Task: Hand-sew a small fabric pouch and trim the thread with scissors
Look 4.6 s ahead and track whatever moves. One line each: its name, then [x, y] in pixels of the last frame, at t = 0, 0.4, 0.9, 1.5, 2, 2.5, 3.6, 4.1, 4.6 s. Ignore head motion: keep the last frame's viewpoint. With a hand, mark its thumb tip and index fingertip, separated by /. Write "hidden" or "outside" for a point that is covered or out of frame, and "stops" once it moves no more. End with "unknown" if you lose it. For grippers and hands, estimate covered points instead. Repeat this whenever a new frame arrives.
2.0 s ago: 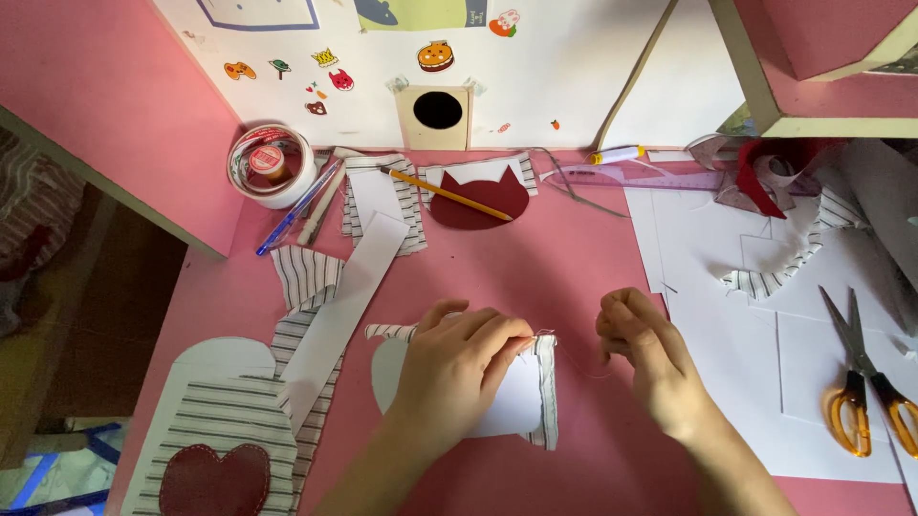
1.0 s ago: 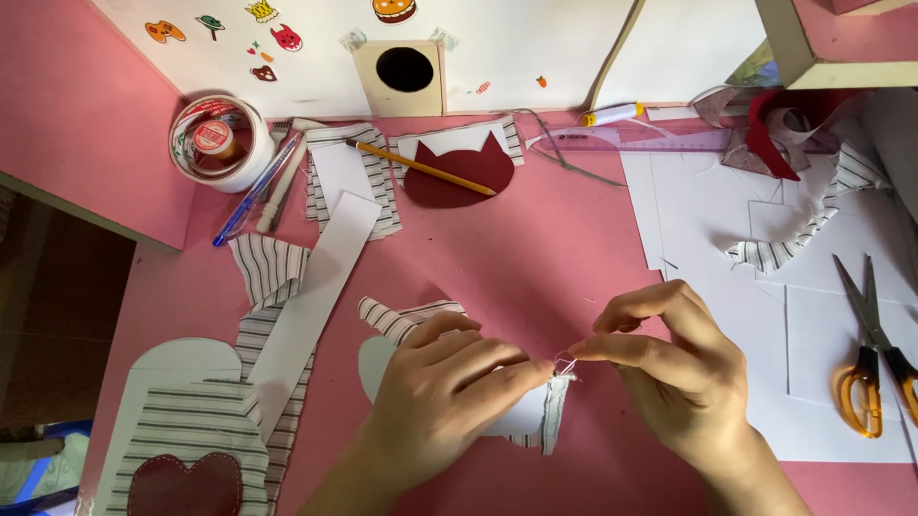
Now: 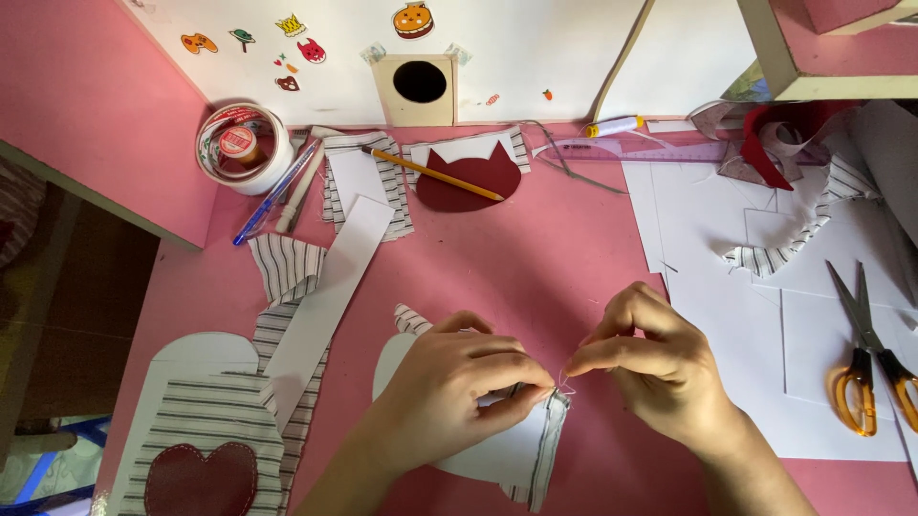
striped fabric pouch piece with white backing: [491, 444] [485, 449] [483, 444] [480, 445] [472, 419] [476, 406] [473, 406] [476, 403] [496, 399]
sewing needle with white thread: [564, 378] [560, 377] [551, 375] [559, 369] [548, 350] [610, 310] [533, 336] stops
left hand: [547, 378]/[542, 390] [544, 383]/[542, 395] [537, 378]/[532, 385] [540, 384]/[537, 392] [507, 340]/[505, 351] [501, 329]/[497, 340] [505, 324]/[506, 333] [509, 328]/[502, 335] [517, 325]/[505, 340]
right hand: [593, 337]/[567, 366] [592, 339]/[563, 374] [564, 356]/[549, 366] [564, 347]/[553, 356] [557, 340]/[550, 320] [713, 322]/[698, 329] [550, 358]/[543, 356] [546, 351]/[544, 354] [545, 350]/[543, 352]

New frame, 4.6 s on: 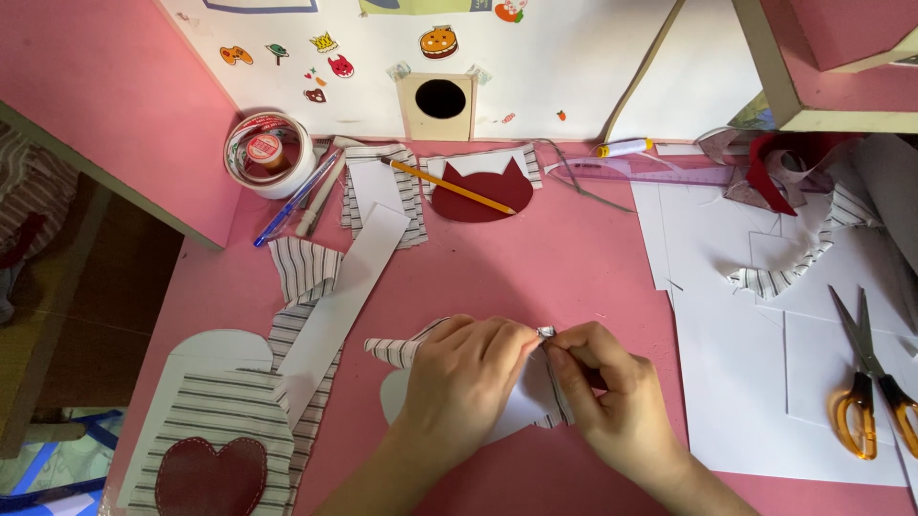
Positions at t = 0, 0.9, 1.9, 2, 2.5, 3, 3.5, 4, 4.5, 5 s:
striped fabric pouch piece with white backing: [509, 401] [491, 388] [497, 395] [500, 396] [503, 407] [497, 404] [486, 394] [497, 397] [506, 400] [498, 387]
sewing needle with white thread: [546, 338] [528, 329] [539, 337] [539, 339] [543, 336] [540, 330] [532, 337] [535, 337] [541, 335] [533, 327]
left hand: [532, 331]/[520, 345] [509, 321]/[504, 329] [520, 327]/[512, 336] [518, 328]/[514, 340] [519, 328]/[518, 348] [519, 325]/[513, 338] [506, 317]/[501, 324] [518, 323]/[511, 330] [517, 325]/[520, 337] [514, 316]/[510, 332]
right hand: [557, 357]/[555, 360] [552, 353]/[536, 336] [553, 355]/[546, 354] [554, 356]/[546, 355] [555, 354]/[547, 354] [549, 347]/[542, 348] [548, 360]/[539, 344] [552, 356]/[542, 350] [552, 354]/[547, 358] [546, 344]/[541, 349]

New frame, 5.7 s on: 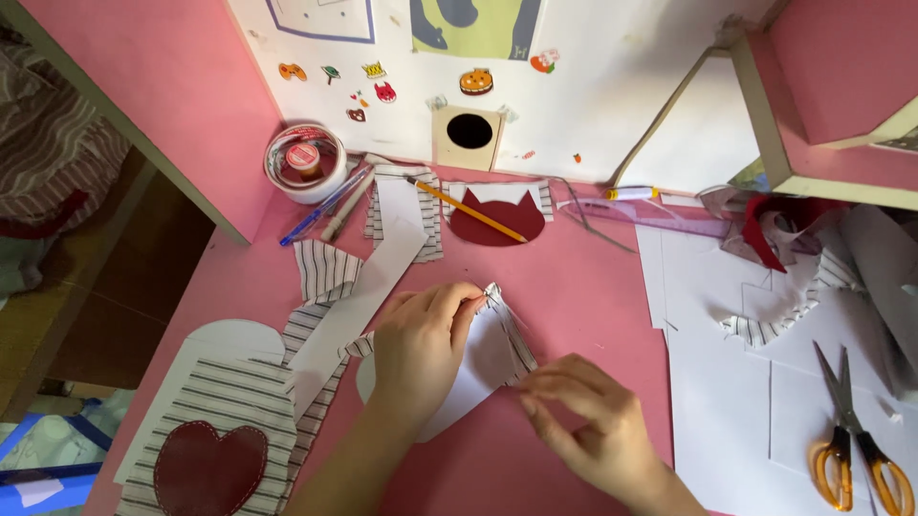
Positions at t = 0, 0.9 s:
striped fabric pouch piece with white backing: [465, 373] [502, 449]
sewing needle with white thread: [514, 381] [568, 373]
left hand: [479, 296]/[473, 301] [562, 392]/[552, 398]
right hand: [527, 399]/[521, 391] [563, 368]/[567, 382]

